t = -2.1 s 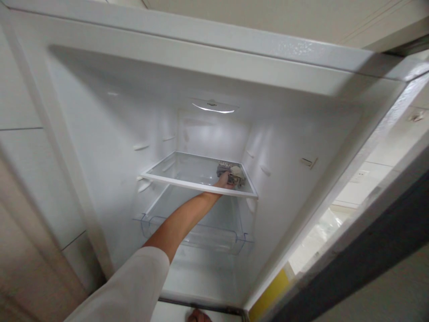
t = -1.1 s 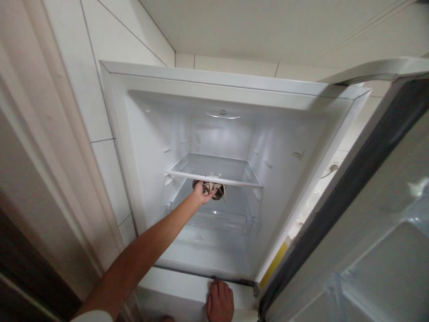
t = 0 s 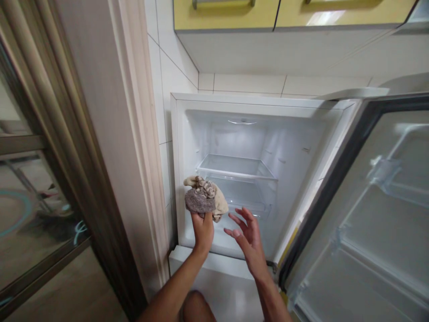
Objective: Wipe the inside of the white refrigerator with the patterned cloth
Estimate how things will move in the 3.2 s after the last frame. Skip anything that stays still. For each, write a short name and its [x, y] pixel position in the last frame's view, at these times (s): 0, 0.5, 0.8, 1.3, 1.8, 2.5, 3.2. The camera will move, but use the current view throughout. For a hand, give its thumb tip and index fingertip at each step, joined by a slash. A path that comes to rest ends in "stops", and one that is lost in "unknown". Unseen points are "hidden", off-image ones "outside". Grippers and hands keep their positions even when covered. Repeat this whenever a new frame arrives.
patterned beige and brown cloth: [205, 197] [225, 207] [240, 207] [241, 220] [225, 228] [227, 213] [263, 168]
left hand: [210, 204]/[201, 199] [235, 237]/[206, 209] [241, 252]/[223, 220] [202, 226]/[197, 207] [227, 238]/[210, 212] [242, 261]/[220, 221] [198, 222]/[188, 203]
right hand: [235, 230]/[241, 211] [212, 232]/[222, 209] [243, 211]/[246, 210] [254, 222]/[256, 215] [229, 256]/[232, 212] [218, 241]/[243, 198] [251, 173]/[275, 158]

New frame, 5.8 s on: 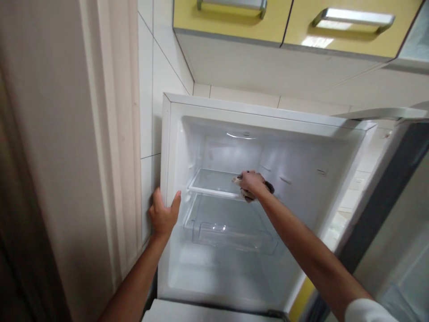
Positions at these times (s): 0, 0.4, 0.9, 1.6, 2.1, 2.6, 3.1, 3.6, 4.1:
patterned beige and brown cloth: hidden [210, 187] [216, 187] [260, 186] [258, 184] [235, 167] [232, 150] [207, 148] hidden

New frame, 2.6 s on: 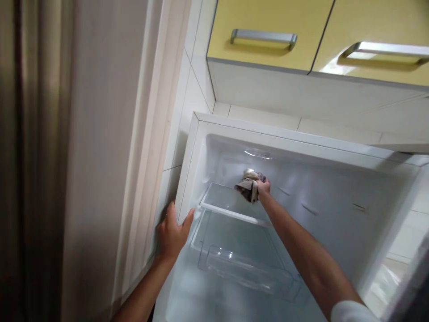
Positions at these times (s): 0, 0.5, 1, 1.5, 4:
patterned beige and brown cloth: [250, 185] [248, 168] [223, 162] hidden [246, 168]
right hand: [254, 177]/[258, 173] [252, 163]/[262, 159] [221, 160]/[228, 150] unknown

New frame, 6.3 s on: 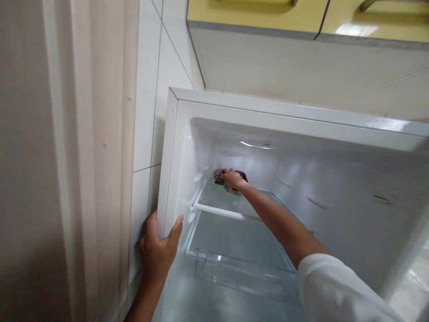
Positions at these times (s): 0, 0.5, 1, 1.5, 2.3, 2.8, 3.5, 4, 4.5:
patterned beige and brown cloth: [228, 179] [265, 184] hidden hidden hidden hidden hidden hidden hidden
left hand: [180, 217]/[162, 210] [181, 215]/[160, 208] [181, 213]/[161, 207] [181, 218]/[167, 209] [182, 222]/[167, 212] [180, 226]/[162, 211] outside unknown
right hand: [224, 180]/[220, 178] [258, 191]/[258, 187] unknown

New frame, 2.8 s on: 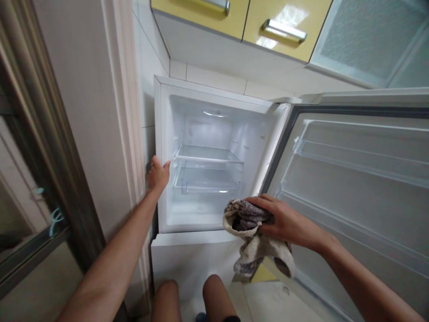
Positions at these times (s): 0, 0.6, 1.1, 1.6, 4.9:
patterned beige and brown cloth: [253, 235] [249, 225] [253, 223] [221, 239] hidden
white refrigerator door: [355, 197] [355, 197] [355, 197] [355, 197] [400, 260]
left hand: [169, 163]/[155, 158] [174, 210]/[177, 206] [231, 247]/[236, 244] [244, 253]/[213, 231] unknown
right hand: [262, 226]/[242, 204] [263, 224]/[257, 198] [263, 218]/[262, 203] [240, 273]/[238, 251] outside

